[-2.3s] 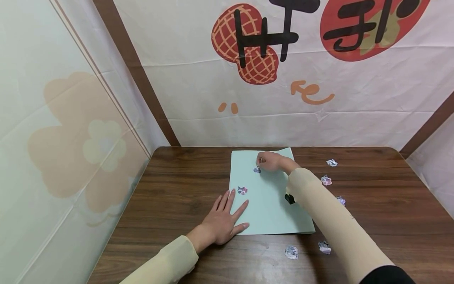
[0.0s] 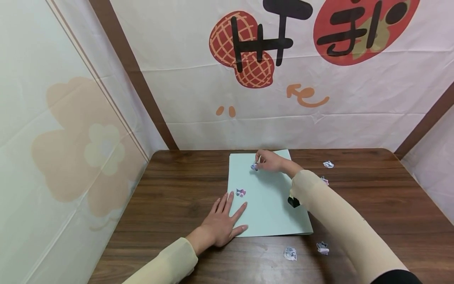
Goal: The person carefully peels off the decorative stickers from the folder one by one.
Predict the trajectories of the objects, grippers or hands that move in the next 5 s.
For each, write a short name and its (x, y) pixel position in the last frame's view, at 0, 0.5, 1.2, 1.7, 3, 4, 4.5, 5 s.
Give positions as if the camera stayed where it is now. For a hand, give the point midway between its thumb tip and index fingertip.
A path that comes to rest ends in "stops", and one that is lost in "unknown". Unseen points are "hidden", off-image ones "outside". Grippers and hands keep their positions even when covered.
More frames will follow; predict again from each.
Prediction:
purple cartoon sticker: (255, 166) (256, 165) (258, 166) (256, 170) (255, 182) (252, 199) (252, 211) (251, 225)
right hand: (246, 164) (248, 163) (249, 165) (247, 168) (246, 181) (244, 198) (243, 211) (242, 223)

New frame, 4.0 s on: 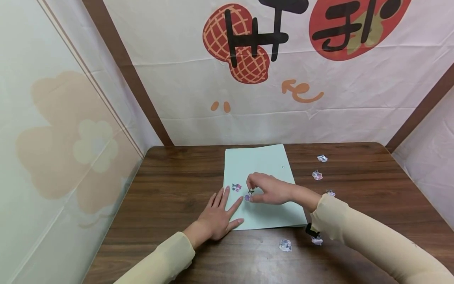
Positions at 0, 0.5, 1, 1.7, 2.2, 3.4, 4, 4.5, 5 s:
purple cartoon sticker: (248, 196) (248, 207) (247, 221) (248, 245) stops
right hand: (240, 195) (239, 207) (238, 220) (238, 242) (239, 245) (237, 207) (228, 185) (224, 181) (223, 183)

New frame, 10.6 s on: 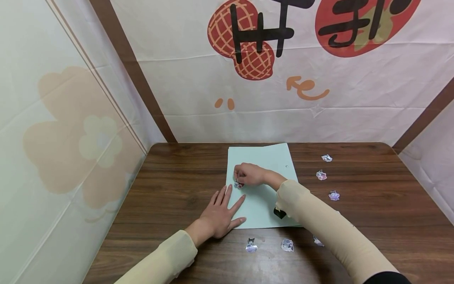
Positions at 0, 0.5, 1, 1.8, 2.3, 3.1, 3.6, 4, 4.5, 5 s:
pink and purple cartoon sticker: (238, 185) (238, 184) (239, 183) (243, 180) (246, 183) (254, 194) (254, 206) (257, 212) (262, 232) (266, 247)
right hand: (227, 180) (227, 178) (229, 178) (232, 178) (236, 183) (243, 193) (244, 205) (246, 211) (251, 229) (255, 243)

